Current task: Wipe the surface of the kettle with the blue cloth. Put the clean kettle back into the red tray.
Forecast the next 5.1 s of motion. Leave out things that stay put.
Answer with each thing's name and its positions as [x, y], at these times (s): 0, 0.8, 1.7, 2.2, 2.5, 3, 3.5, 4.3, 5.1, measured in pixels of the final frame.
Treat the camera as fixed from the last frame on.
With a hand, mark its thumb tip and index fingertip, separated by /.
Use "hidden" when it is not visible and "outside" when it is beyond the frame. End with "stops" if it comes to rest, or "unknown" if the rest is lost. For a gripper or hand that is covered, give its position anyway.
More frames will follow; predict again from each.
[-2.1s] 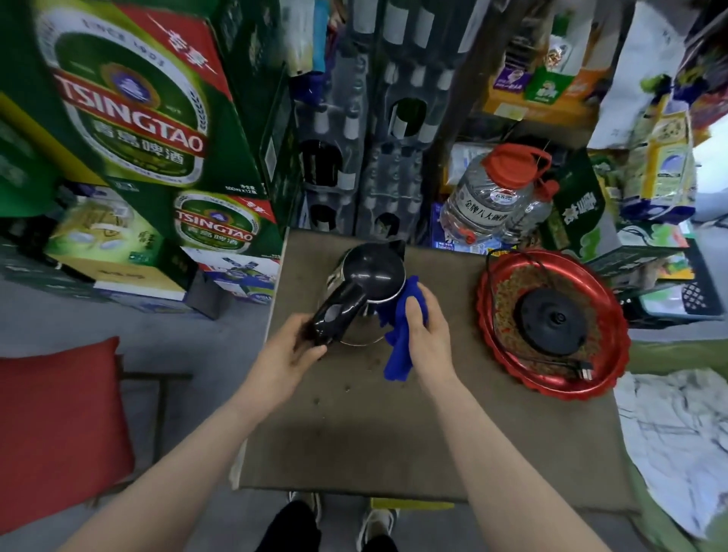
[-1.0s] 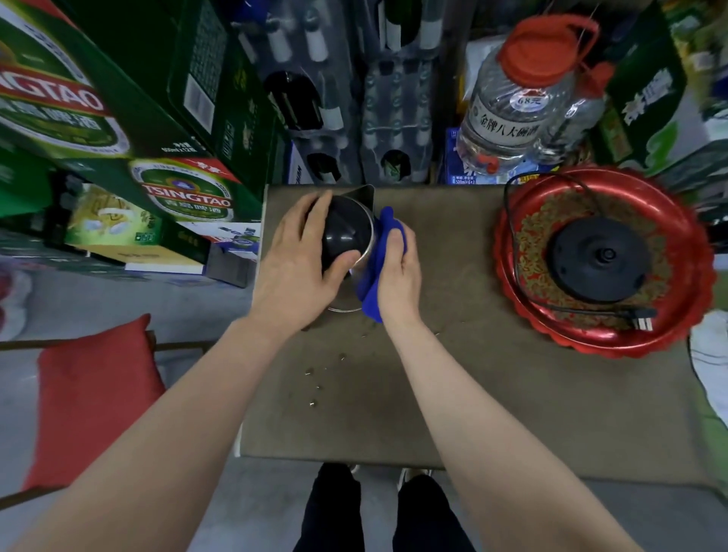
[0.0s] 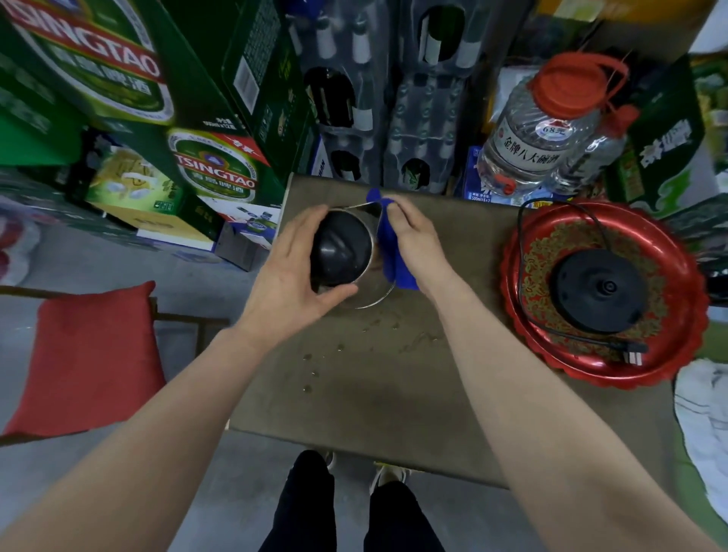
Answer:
steel kettle with black lid and handle: [348, 253] [303, 339] [360, 307] [328, 293] [305, 303] [307, 312] [318, 313] [354, 297] [362, 317]
blue cloth: [390, 245] [316, 295] [405, 313] [368, 301] [342, 280] [350, 289] [344, 263] [384, 341] [402, 369]
left hand: [354, 287]/[324, 209] [316, 397]/[264, 300] [332, 312]/[385, 263] [328, 327]/[285, 248] [306, 346]/[278, 273] [304, 351]/[236, 266] [321, 355]/[254, 263] [351, 315]/[354, 245] [343, 345]/[327, 256]
right hand: [389, 209]/[374, 204] [317, 313]/[308, 297] [410, 282]/[407, 264] [372, 293]/[373, 273] [344, 283]/[341, 261] [350, 269]/[348, 260] [346, 249]/[338, 258] [406, 322]/[415, 303] [414, 302]/[409, 264]

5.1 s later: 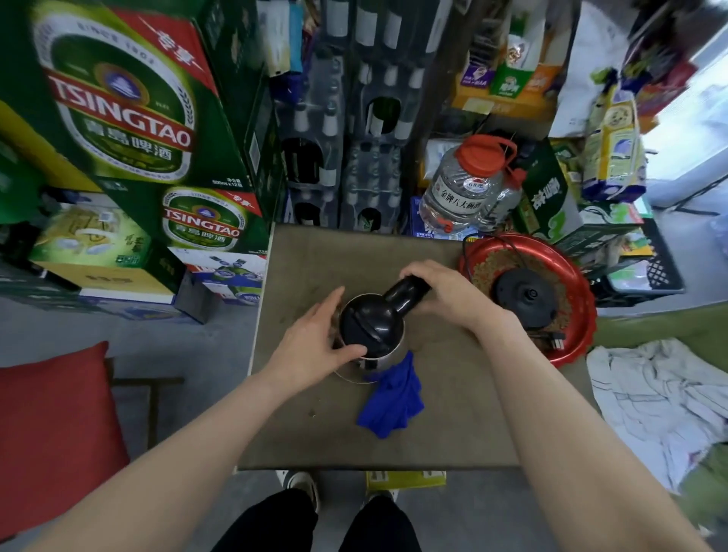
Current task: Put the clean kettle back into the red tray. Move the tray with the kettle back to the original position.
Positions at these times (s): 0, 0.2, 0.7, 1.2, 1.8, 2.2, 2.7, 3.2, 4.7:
steel kettle with black lid and handle: [371, 330] [411, 293] [577, 260] [574, 269] [577, 277] [565, 274] [566, 270] [566, 270] outside
round red tray: [530, 299] [530, 299] [530, 299] [530, 299] [530, 299] [530, 299] [528, 305] [508, 308] outside
left hand: [365, 351]/[341, 283] [382, 322]/[355, 269] [543, 287]/[526, 250] [550, 296]/[527, 263] [551, 310]/[535, 268] [546, 314]/[526, 267] [492, 307]/[478, 274] [481, 336]/[455, 310] outside
right hand: [411, 313]/[402, 284] [459, 303]/[468, 276] [640, 275]/[657, 255] [632, 279]/[642, 262] [631, 301]/[644, 295] [616, 301]/[630, 286] [617, 320]/[617, 303] [574, 272]/[568, 262] [275, 458]/[263, 429]

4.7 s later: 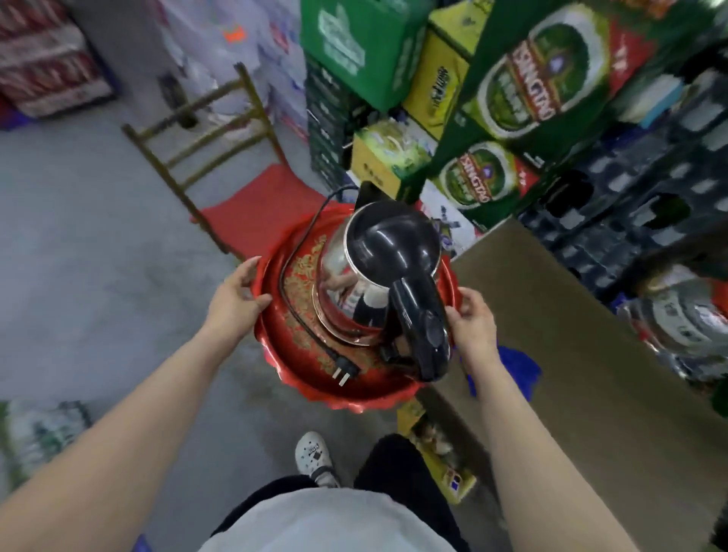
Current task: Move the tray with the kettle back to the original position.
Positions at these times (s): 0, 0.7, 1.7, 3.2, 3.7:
steel kettle with black lid and handle: [379, 271] [82, 64] outside outside outside
round red tray: [350, 313] [140, 157] outside outside outside
left hand: [266, 299]/[261, 258] [30, 171]/[0, 138] outside outside outside
right hand: [446, 311]/[452, 291] [216, 111]/[219, 96] outside outside outside

